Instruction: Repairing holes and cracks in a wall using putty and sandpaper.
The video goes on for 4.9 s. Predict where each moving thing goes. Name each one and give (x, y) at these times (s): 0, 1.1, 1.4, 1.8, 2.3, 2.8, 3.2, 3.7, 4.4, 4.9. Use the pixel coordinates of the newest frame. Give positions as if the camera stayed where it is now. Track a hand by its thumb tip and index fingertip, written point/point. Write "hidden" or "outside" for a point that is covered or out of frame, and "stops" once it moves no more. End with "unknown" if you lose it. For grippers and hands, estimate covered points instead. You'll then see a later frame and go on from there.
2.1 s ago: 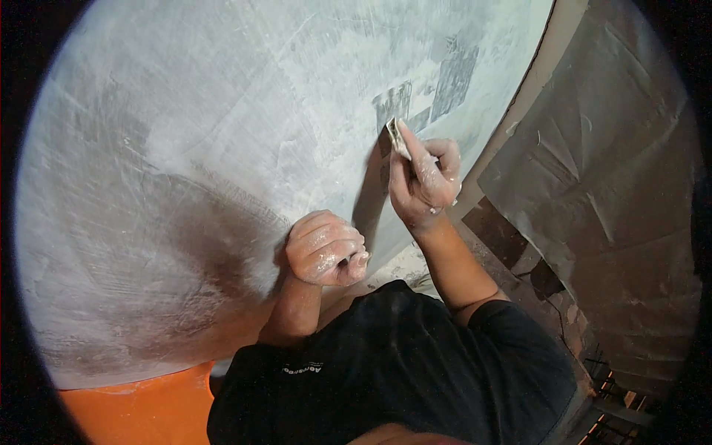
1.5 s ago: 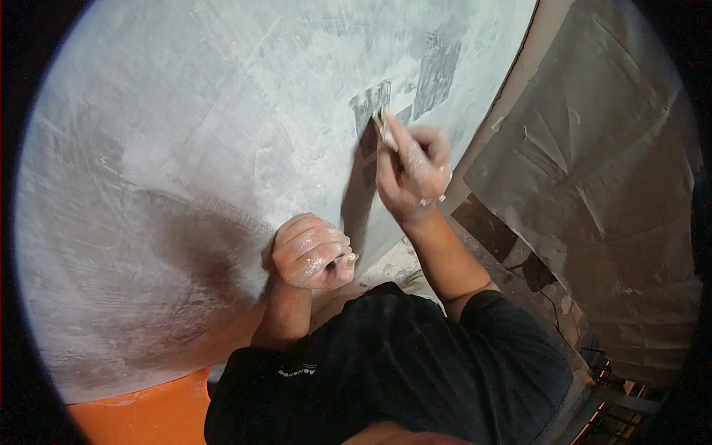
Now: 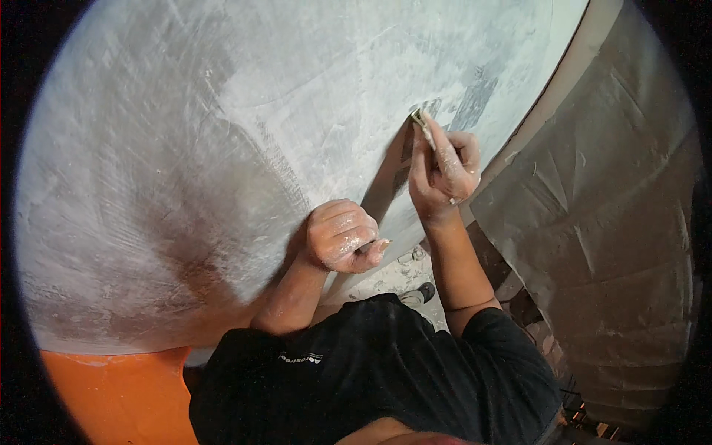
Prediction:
folded sheet of sandpaper: (424, 128) (434, 124) (438, 119) (434, 128) (429, 125) (426, 124) (464, 169) (430, 254) (452, 272) (485, 231)
left hand: (384, 234)/(369, 237) (384, 240)/(367, 242) (384, 240)/(368, 241) (382, 237)/(367, 238) (381, 237)/(368, 239) (381, 236)/(368, 239) (387, 240)/(382, 236) (426, 242)/(418, 220) (451, 255)/(450, 243) (481, 235)/(478, 226)
right hand: (421, 141)/(426, 117) (426, 138)/(432, 116) (427, 134)/(435, 112) (432, 136)/(437, 118) (430, 134)/(435, 115) (428, 132)/(433, 114) (448, 168)/(448, 157) (444, 220)/(420, 234) (462, 249)/(444, 256) (499, 216)/(484, 212)

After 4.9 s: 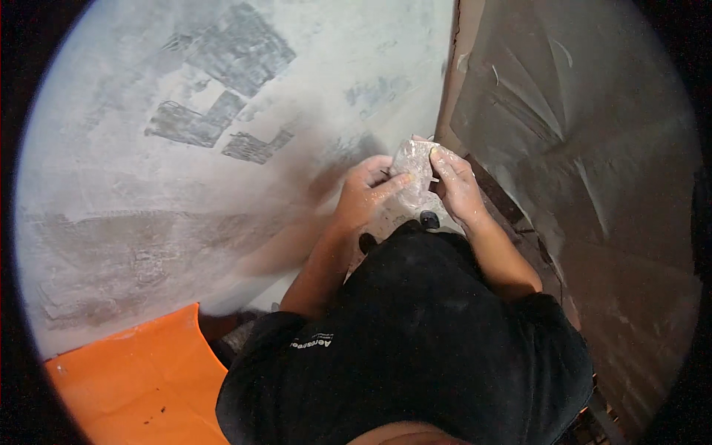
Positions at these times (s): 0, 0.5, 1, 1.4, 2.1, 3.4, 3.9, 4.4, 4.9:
folded sheet of sandpaper: (414, 174) (389, 170) (411, 185) (427, 165) (380, 141) (357, 200) (333, 164) (344, 165) (374, 184)
left hand: (405, 180)/(404, 167) (372, 175)/(363, 164) (396, 194)/(384, 158) (419, 176)/(410, 149) (365, 155)/(349, 147) (332, 175)/(333, 194) (275, 184)/(286, 180) (338, 186)/(339, 183) (361, 196)/(362, 187)
right hand: (433, 153)/(416, 146) (416, 160)/(390, 151) (428, 154)/(419, 145) (418, 158)/(407, 139) (395, 125)/(380, 133) (359, 195)/(360, 194) (328, 171)/(318, 170) (354, 157)/(357, 153) (390, 175)/(395, 162)

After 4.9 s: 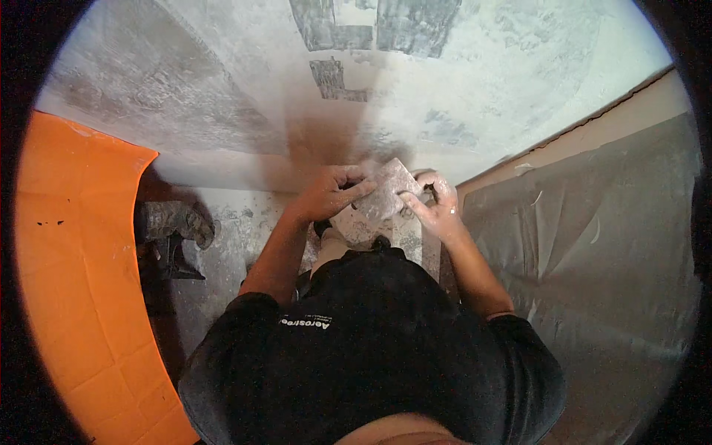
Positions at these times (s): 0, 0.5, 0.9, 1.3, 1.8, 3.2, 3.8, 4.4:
folded sheet of sandpaper: (387, 189) (372, 205) (368, 197) (376, 198) (373, 205) (378, 177) (398, 187) (365, 146)
left hand: (370, 189)/(375, 182) (380, 190)/(370, 195) (371, 179)/(365, 180) (376, 186)/(373, 182) (380, 198)/(373, 186) (368, 181)/(367, 179) (385, 188)/(382, 184) (372, 166)/(363, 163)
right hand: (404, 194)/(416, 189) (385, 210)/(399, 214) (389, 205)/(409, 194) (393, 207)/(403, 189) (398, 202)/(406, 208) (403, 208)/(437, 182) (393, 219)/(404, 184) (394, 217)/(398, 189)

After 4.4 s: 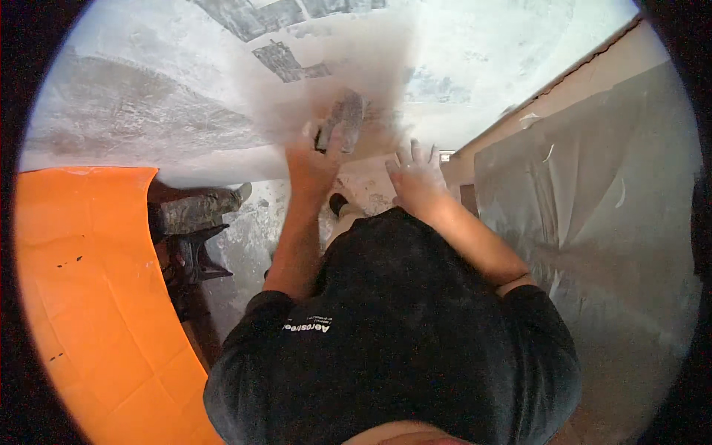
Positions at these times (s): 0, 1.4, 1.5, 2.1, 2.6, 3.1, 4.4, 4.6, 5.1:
folded sheet of sandpaper: (343, 120) (368, 160) (365, 174) (346, 169) (344, 134) (281, 119) (251, 136) (268, 136) (315, 151)
left hand: (354, 140)/(345, 139) (351, 120)/(349, 125) (351, 119)/(347, 129) (312, 131)/(318, 147) (324, 128)/(317, 131) (264, 106)/(263, 93) (240, 102)/(238, 94) (251, 112)/(245, 103) (289, 160)/(288, 148)
right hand: (393, 190)/(393, 159) (374, 148)/(366, 146) (361, 155)/(357, 157) (340, 166)/(336, 153) (340, 132)/(344, 118) (280, 121)/(291, 110) (251, 110)/(263, 91) (293, 112)/(288, 116) (356, 135)/(340, 129)

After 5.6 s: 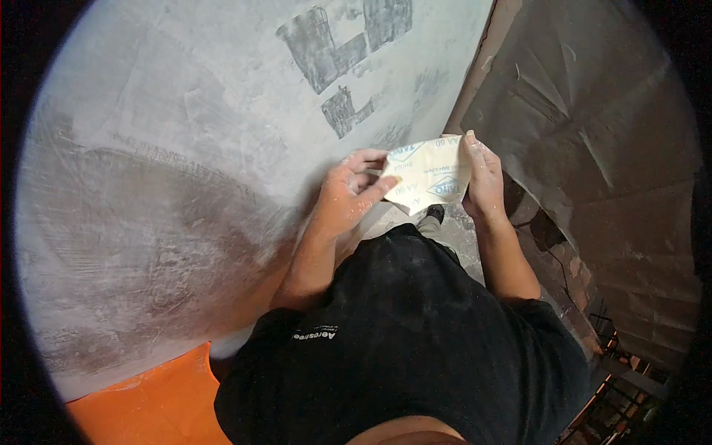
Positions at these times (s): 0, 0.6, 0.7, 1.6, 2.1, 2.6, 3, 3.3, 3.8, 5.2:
folded sheet of sandpaper: (426, 174) (416, 177) (410, 176) (423, 190) (415, 194) (413, 180) (404, 184) (402, 182) (418, 169) (451, 156)
left hand: (390, 183)/(386, 153) (389, 197)/(390, 178) (387, 192)/(384, 175) (405, 224)/(395, 211) (389, 204)/(386, 192) (388, 200)/(390, 186) (381, 196)/(383, 169) (380, 197)/(381, 169) (392, 196)/(391, 164) (447, 153)/(431, 150)
right hand: (467, 137)/(444, 140) (456, 138)/(433, 145) (454, 140)/(430, 147) (444, 156)/(431, 168) (436, 167)/(425, 172) (454, 165)/(441, 159) (436, 203)/(430, 187) (428, 210)/(423, 201) (445, 161)/(441, 158) (453, 159)/(459, 142)

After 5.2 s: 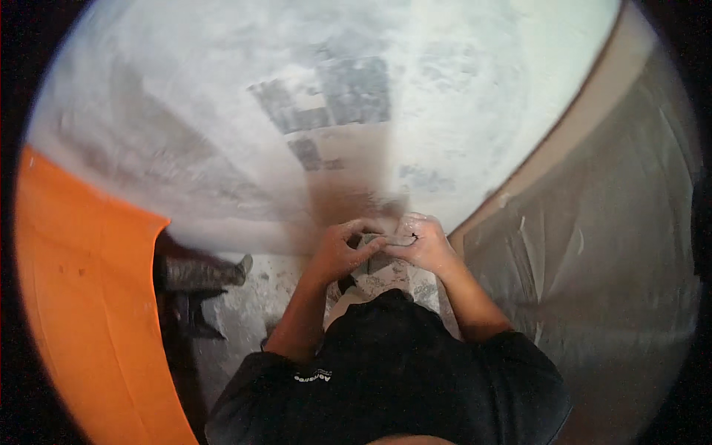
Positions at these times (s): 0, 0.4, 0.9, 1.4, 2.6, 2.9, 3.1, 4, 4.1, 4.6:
folded sheet of sandpaper: (384, 245) (367, 236) (409, 213) (427, 207) (401, 228) (407, 223) (407, 219) (412, 231) (414, 230) (425, 230)
left hand: (379, 239)/(373, 227) (349, 236)/(349, 220) (392, 210)/(394, 191) (405, 213)/(404, 193) (380, 211)/(383, 200) (398, 225)/(387, 218) (398, 226)/(387, 220) (412, 221)/(407, 204) (414, 219)/(410, 201) (414, 221)/(415, 204)
right hand: (386, 248)/(403, 240) (388, 218)/(383, 212) (433, 186)/(428, 174) (443, 186)/(440, 162) (447, 199)/(447, 196) (448, 201)/(449, 198) (447, 204)/(448, 198) (453, 208)/(452, 197) (457, 207)/(456, 197) (460, 216)/(455, 208)

